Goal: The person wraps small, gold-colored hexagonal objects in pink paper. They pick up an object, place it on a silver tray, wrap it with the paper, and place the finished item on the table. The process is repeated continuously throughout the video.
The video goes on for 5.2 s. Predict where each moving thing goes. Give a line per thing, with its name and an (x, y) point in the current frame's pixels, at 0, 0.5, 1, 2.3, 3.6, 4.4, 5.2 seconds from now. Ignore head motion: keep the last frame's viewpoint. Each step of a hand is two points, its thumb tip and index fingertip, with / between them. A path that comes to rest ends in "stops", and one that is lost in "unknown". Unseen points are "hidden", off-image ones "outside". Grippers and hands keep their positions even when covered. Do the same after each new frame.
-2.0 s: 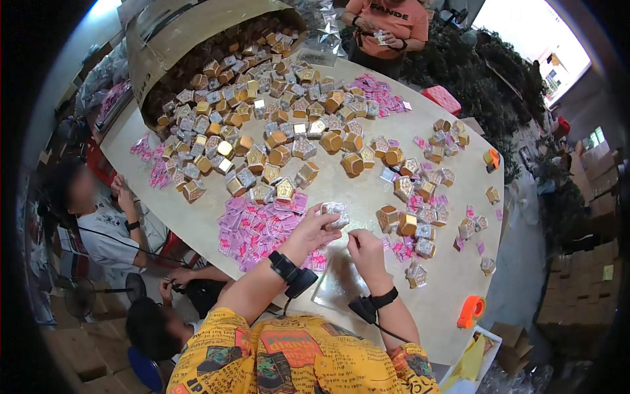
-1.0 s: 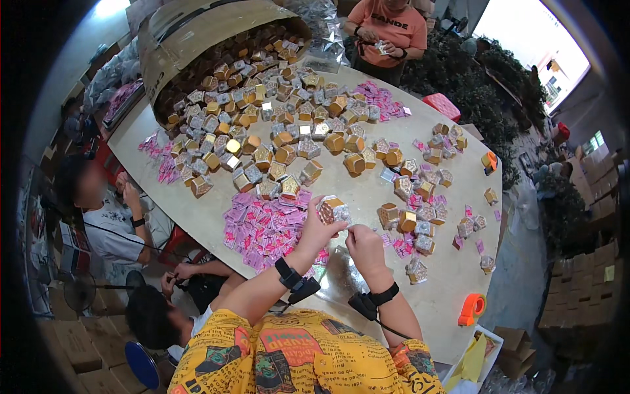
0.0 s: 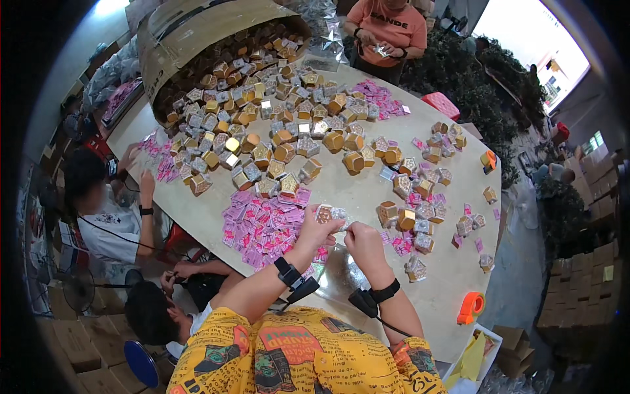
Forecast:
gold house-shaped ornament: (331, 216) (331, 214) (330, 225) (360, 238) stops
left hand: (343, 221)/(322, 209) (342, 224)/(319, 199) (340, 235)/(323, 214) (305, 229)/(300, 228) (326, 248)/(324, 252) (336, 254)/(334, 250) (335, 243)/(335, 240)
right hand: (350, 233)/(351, 232) (348, 232)/(350, 231) (341, 245)/(346, 247) (357, 272)/(357, 272) (348, 250)/(341, 250) (348, 245)/(336, 247) (345, 247)/(341, 252)

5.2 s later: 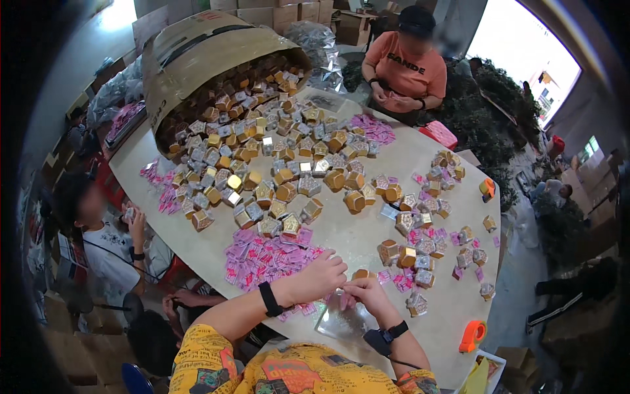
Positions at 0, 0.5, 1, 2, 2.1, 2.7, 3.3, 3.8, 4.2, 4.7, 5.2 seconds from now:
gold house-shaped ornament: (354, 201) (354, 201) (354, 201) (354, 201) (354, 201) (354, 201) (356, 227) (347, 242) (344, 244) (344, 246) (349, 252)
pink paper tag: (341, 294) (352, 284) (357, 278) (353, 283) (353, 283) hidden hidden hidden hidden hidden hidden
left hand: (337, 285)/(337, 282) (351, 275)/(356, 269) (354, 275)/(355, 270) (352, 281)/(348, 278) (352, 281)/(348, 278) (366, 246)/(370, 240) (350, 223)/(347, 224) (336, 235)/(342, 239) (333, 238)/(339, 241) (334, 240)/(338, 242) (340, 244)/(341, 249)
right hand: (347, 288)/(343, 292) (356, 278)/(354, 281) (360, 279)/(358, 280) (360, 278)/(357, 279) (360, 279)/(357, 279) (374, 275)/(374, 269) (374, 262)/(373, 258) (366, 259)/(366, 255) (364, 261)/(363, 259) (363, 263)/(363, 261) (360, 265)/(367, 262)

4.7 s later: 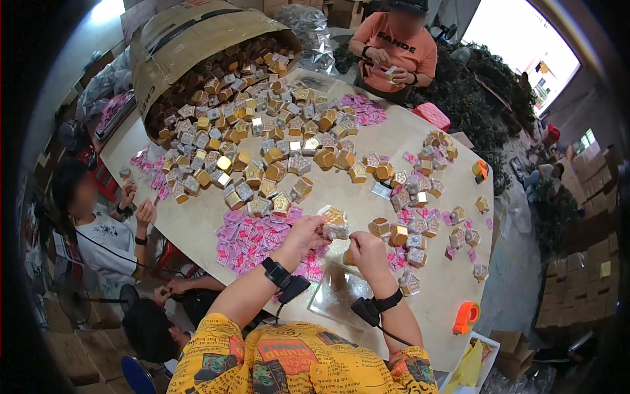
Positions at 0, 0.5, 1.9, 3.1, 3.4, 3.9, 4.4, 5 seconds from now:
gold house-shaped ornament: (335, 224) (339, 229) hidden (400, 200) stops
left hand: (324, 218)/(328, 220) (330, 221)/(331, 226) (282, 251)/(281, 239) (292, 261)/(292, 242) (311, 234)/(319, 220) (312, 243)/(312, 237) (305, 242)/(309, 234) (320, 267)/(325, 245)
right hand: (353, 240)/(353, 238) (351, 242)/(357, 239) (385, 171)/(392, 163) (370, 266)/(375, 252) (337, 298)/(337, 294) (333, 301)/(332, 299) (338, 301)/(340, 300) (347, 269)/(347, 267)

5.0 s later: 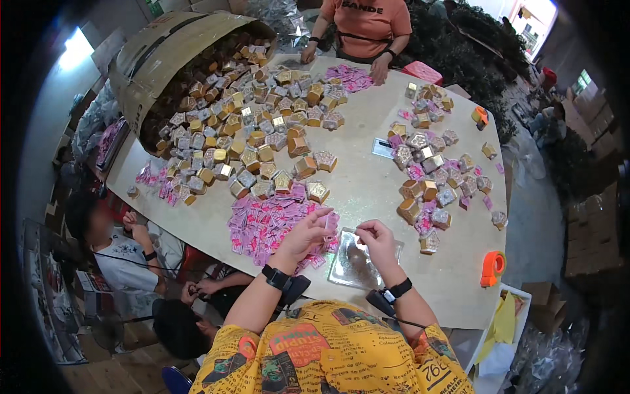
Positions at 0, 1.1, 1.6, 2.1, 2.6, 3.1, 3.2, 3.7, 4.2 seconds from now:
gold house-shaped ornament: (317, 191) (317, 191) (317, 191) (317, 191) (317, 191) (321, 193) (326, 193) (332, 196) (332, 204)
pink paper tag: (331, 223) (343, 217) (348, 219) (349, 223) (333, 241) hidden hidden hidden hidden
left hand: (330, 233)/(332, 211) (344, 228)/(342, 223) (341, 230)/(350, 226) (339, 237)/(340, 233) (334, 238)/(331, 244) (324, 196)/(325, 188) (326, 197)/(326, 186) (324, 184)/(335, 189) (322, 189)/(333, 196)
right hand: (358, 231)/(358, 229) (346, 220)/(345, 220) (346, 223)/(343, 222) (340, 236)/(338, 240) (340, 248)/(341, 245) (359, 231)/(359, 230) (362, 227)/(361, 226) (353, 213)/(353, 209) (347, 219)/(350, 218)

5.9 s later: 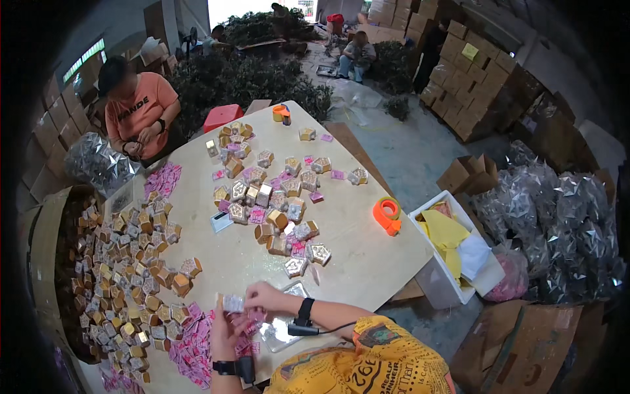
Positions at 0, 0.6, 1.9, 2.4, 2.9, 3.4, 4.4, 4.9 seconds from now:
gold house-shaped ornament: (231, 303) (294, 267) stops
pink paper tag: (255, 313) (308, 275) stops
pink paper tag: hidden hidden hidden (231, 327) (239, 328) (198, 342) (230, 330) (232, 327)
left hand: (222, 302)/(233, 305) (229, 333)/(216, 319) (199, 328)/(199, 330) (219, 327)/(223, 316) (228, 328)/(227, 329) (187, 344)/(193, 334) (221, 341)/(220, 338) (218, 330)/(219, 330)
right hand: (245, 305)/(248, 305) (283, 317)/(281, 315) (274, 316)/(271, 315) (243, 309)/(243, 308) (244, 314)/(243, 314) (272, 308)/(272, 307) (286, 318)/(284, 315) (284, 318)/(280, 317)

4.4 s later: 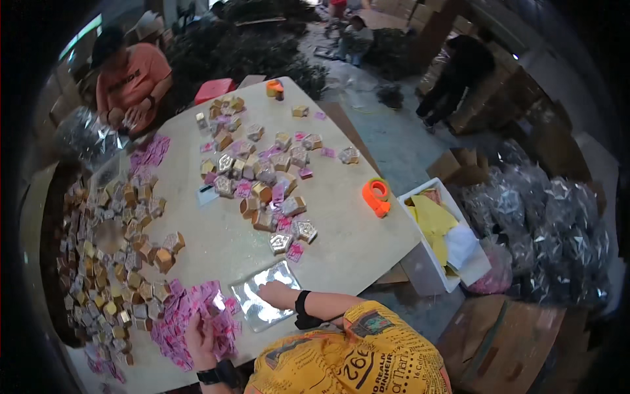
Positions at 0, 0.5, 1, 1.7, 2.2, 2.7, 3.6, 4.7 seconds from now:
pink paper tag: (212, 307) (213, 304) (220, 303) stops
left hand: (202, 319)/(201, 316) (199, 307)/(200, 308) (209, 300)/(213, 303) (237, 306)/(238, 300) (236, 303)/(236, 302) (233, 304)/(234, 305) (223, 299)/(225, 300) (223, 300)/(225, 302)
right hand: (269, 297)/(267, 294) (267, 298)/(263, 296) (258, 296)/(258, 294) (247, 301)/(247, 298) (242, 301)/(240, 300) (242, 305)/(240, 304) (245, 299)/(244, 298) (235, 299)/(236, 295)

